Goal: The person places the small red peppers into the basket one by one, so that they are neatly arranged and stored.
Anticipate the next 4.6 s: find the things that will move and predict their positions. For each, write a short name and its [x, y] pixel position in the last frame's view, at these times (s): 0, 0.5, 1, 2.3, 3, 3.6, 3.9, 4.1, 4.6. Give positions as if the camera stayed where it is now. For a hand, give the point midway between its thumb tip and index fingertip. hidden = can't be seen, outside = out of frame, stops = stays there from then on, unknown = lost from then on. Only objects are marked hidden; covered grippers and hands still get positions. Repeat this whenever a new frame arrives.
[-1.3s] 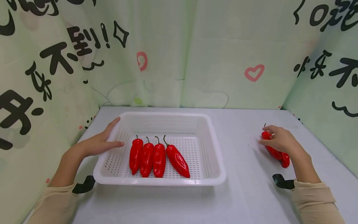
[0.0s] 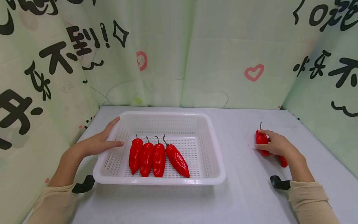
small red pepper: [262, 142] [261, 136] [259, 136] [255, 127] [250, 125] [242, 124] [239, 123] [236, 123] [226, 125]
right hand: [262, 140] [263, 138] [263, 135] [259, 126] [253, 125] [245, 124] [242, 122] [239, 122] [228, 125]

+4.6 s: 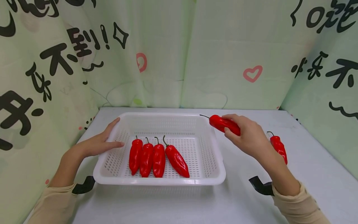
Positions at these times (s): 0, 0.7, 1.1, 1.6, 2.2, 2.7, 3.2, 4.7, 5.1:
small red pepper: [225, 125] [206, 134] [198, 139] [192, 143] [194, 161] stops
right hand: [227, 125] [210, 135] [202, 139] [198, 144] [193, 144] [199, 141] [208, 135] [243, 122] [248, 120]

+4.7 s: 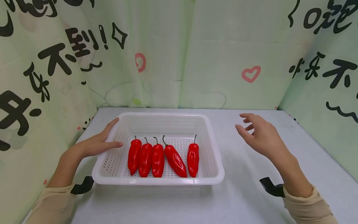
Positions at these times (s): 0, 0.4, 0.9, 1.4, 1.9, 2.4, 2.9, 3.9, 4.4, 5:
small red pepper: [276, 151] [276, 151] [276, 151] [276, 151] [276, 151] [276, 151] [274, 150] [270, 148] [265, 141] [255, 133]
right hand: [241, 122] [247, 120] [254, 120] [263, 123] [272, 129] [275, 137] [274, 141] [270, 142] [265, 136] [253, 130]

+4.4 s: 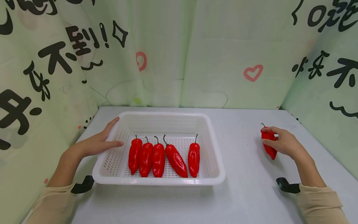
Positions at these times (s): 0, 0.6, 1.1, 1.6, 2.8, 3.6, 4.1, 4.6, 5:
small red pepper: [270, 144] [259, 136] [252, 134] [245, 132] [228, 131] [211, 135] [203, 139] [195, 144] [185, 157]
right hand: [267, 136] [255, 130] [249, 128] [241, 127] [224, 126] [209, 131] [201, 134] [193, 142] [187, 148]

